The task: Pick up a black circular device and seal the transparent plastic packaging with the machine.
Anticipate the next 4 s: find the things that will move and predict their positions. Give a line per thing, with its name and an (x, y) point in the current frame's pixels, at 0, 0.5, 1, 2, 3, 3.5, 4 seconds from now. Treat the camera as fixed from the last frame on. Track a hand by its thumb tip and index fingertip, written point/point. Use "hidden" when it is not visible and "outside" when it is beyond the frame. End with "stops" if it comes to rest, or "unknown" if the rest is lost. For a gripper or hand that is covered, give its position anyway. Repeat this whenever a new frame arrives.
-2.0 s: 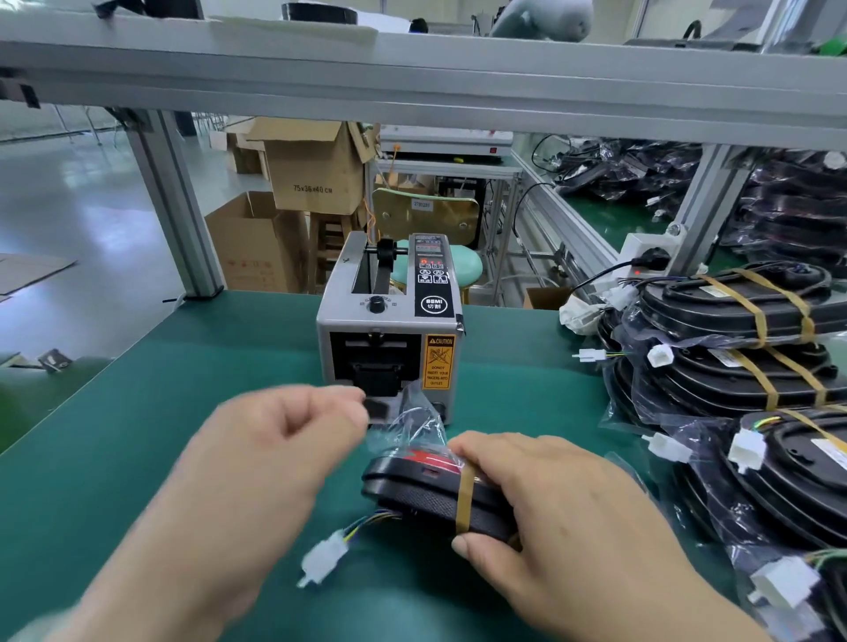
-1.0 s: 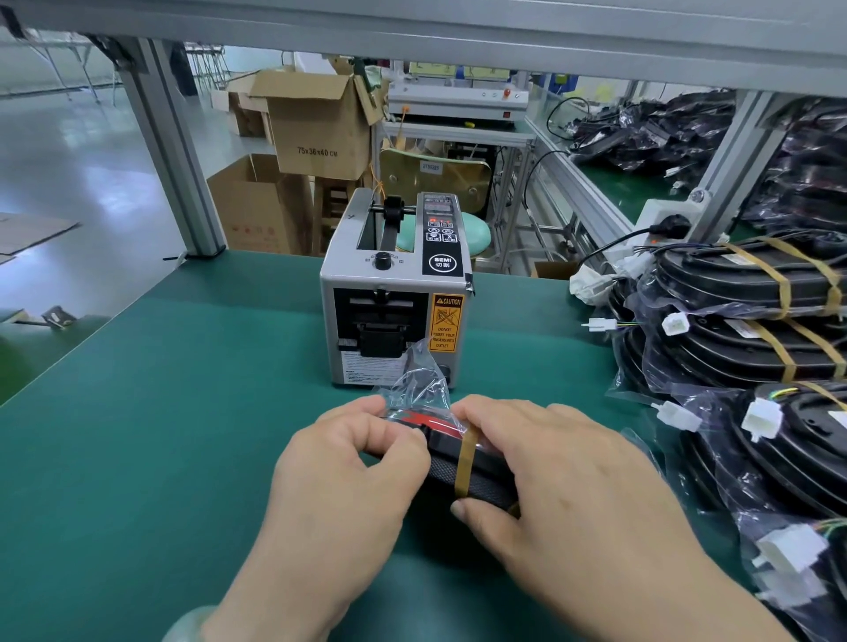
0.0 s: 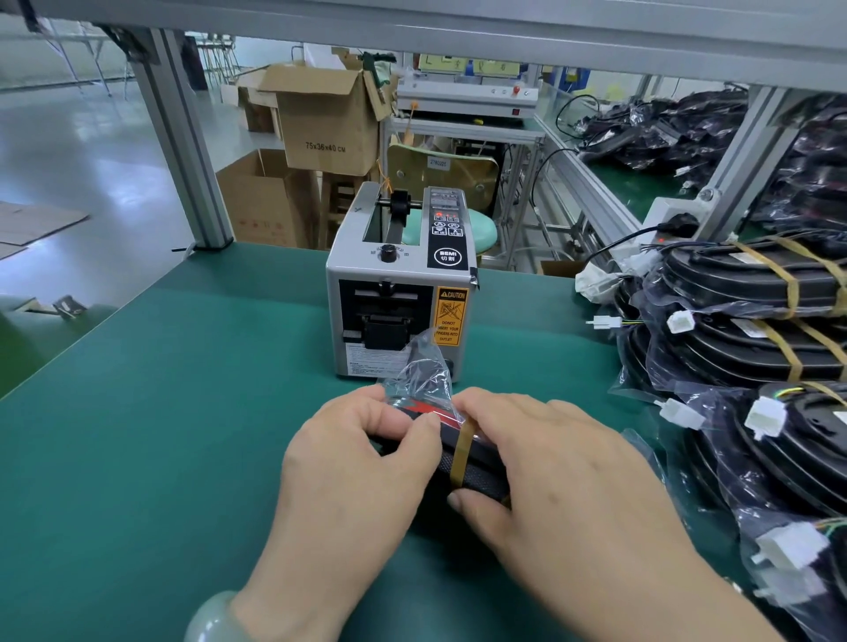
black oval device in clear bag with rubber bands: (453, 454) (455, 445) (469, 435) (464, 462) (506, 476) (492, 464) (485, 464)
left hand: (435, 418)/(422, 427) (423, 391)/(407, 373) (474, 486)/(467, 391) (375, 313)/(374, 331) (484, 506)/(489, 478) (554, 520)/(552, 502) (538, 490)/(548, 515)
right hand: (429, 496)/(448, 406) (429, 485)/(448, 397) (450, 455)/(470, 380) (465, 554)/(508, 433) (506, 538)/(535, 439) (483, 532)/(516, 449) (492, 536)/(523, 447)

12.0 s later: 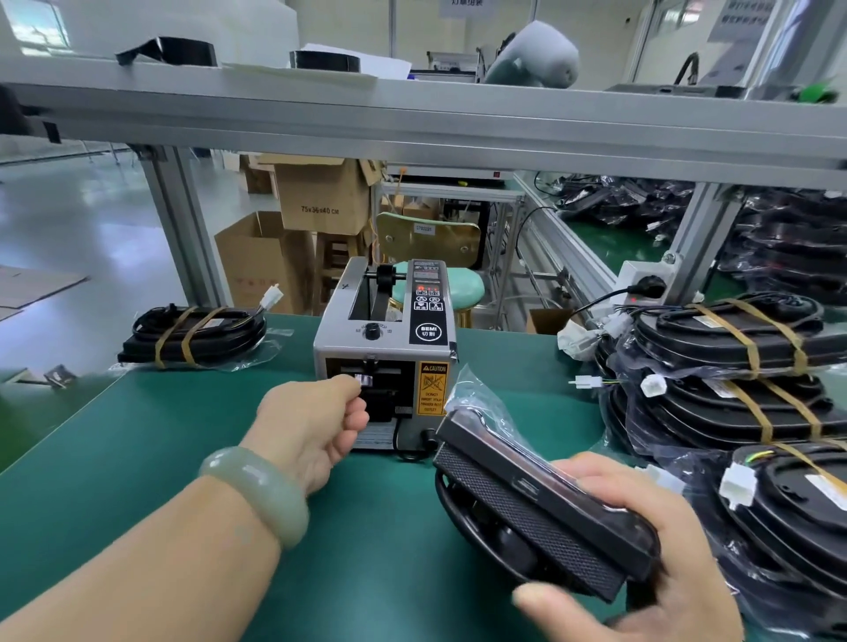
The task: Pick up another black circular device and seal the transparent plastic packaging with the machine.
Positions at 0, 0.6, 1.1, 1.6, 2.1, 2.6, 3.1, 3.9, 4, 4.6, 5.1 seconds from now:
second black oval device in clear bag with rubber bands: hidden (530, 518) (529, 525) (534, 524) (534, 525) (539, 524) (528, 519) (479, 515) (475, 512) (470, 508) (468, 506)
left hand: (360, 381)/(361, 390) (495, 479)/(493, 491) (500, 490)/(508, 512) (512, 482)/(516, 507) (518, 503)/(523, 496) (534, 500)/(469, 443) (549, 527)/(458, 408) (397, 445)/(417, 443) (357, 408)/(369, 409) (362, 379)/(369, 389) (361, 374)/(362, 385)

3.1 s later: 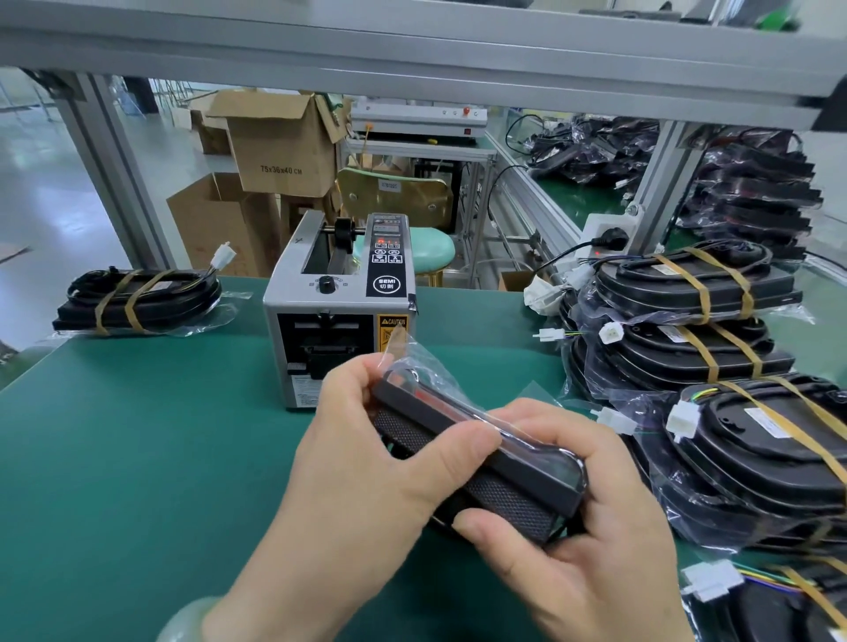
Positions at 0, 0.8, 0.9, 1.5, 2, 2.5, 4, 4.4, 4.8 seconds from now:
second black oval device in clear bag with rubber bands: (476, 457) (435, 461) (431, 458) (426, 454) (423, 452) (422, 454) (416, 472) stops
left hand: (494, 462)/(411, 356) (349, 396)/(373, 395) (312, 363)/(326, 365) (319, 336)/(326, 345) (319, 332)/(320, 343) (314, 359)/(316, 375) (345, 406)/(335, 438) (342, 409)/(328, 440) (309, 391)/(315, 392)
right hand: (457, 519)/(499, 415) (461, 506)/(472, 424) (446, 532)/(469, 439) (434, 526)/(446, 434) (429, 523)/(445, 437) (428, 531)/(446, 438) (417, 534)/(433, 474) (417, 535)/(436, 475) (418, 530)/(442, 474)

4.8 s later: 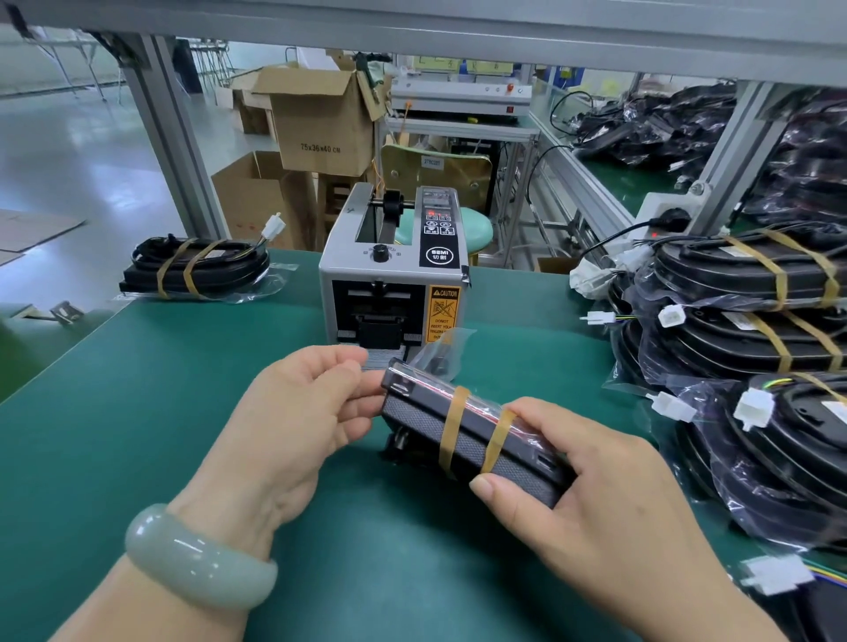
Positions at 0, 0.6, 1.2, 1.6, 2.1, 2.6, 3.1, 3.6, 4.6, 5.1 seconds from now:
second black oval device in clear bag with rubber bands: (474, 434) (500, 434) (499, 437) (500, 433) (489, 449) (477, 445) (477, 446) (478, 447) (459, 437) (481, 422)
left hand: (363, 356)/(369, 357) (373, 317)/(395, 336) (371, 305)/(374, 317) (360, 301)/(367, 310) (470, 404)/(486, 411) (461, 419)/(478, 426) (468, 414)/(483, 434) (481, 424)/(489, 416) (466, 383)/(437, 331) (433, 421)/(457, 335)
right hand: (476, 492)/(497, 443) (547, 542)/(546, 426) (545, 535)/(549, 430) (536, 540)/(546, 423) (473, 542)/(490, 414) (469, 541)/(484, 413) (467, 541)/(484, 419) (468, 539)/(490, 414) (448, 547)/(486, 380) (511, 465)/(516, 346)

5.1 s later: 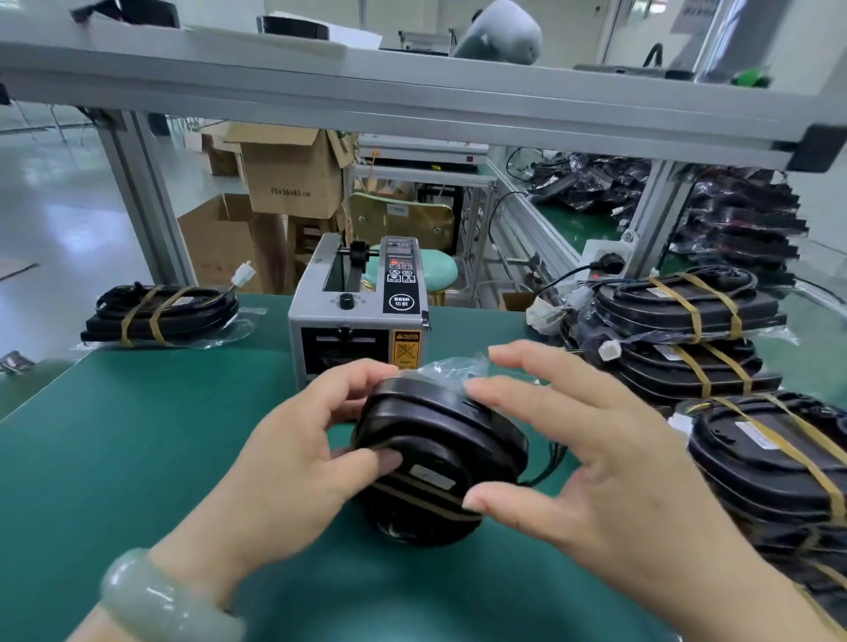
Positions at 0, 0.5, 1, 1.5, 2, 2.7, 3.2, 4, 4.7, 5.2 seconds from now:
second black oval device in clear bag with rubber bands: (437, 457) (455, 463) (461, 469) (464, 469) (465, 469) (466, 479) (466, 479) (457, 479) (448, 467) (446, 458)
left hand: (396, 458)/(413, 378) (318, 388)/(332, 382) (342, 346)/(343, 356) (338, 343)/(335, 354) (428, 399)/(427, 409) (450, 398)/(419, 436) (437, 424)/(435, 433) (430, 418)/(415, 386) (401, 374)/(415, 366) (382, 489)/(386, 403)
right hand: (461, 494)/(464, 386) (450, 503)/(463, 407) (452, 513)/(464, 426) (456, 515)/(470, 427) (447, 515)/(465, 430) (444, 521)/(459, 434) (442, 519)/(457, 435) (434, 520)/(446, 440) (430, 525)/(440, 438) (470, 534)/(453, 437)

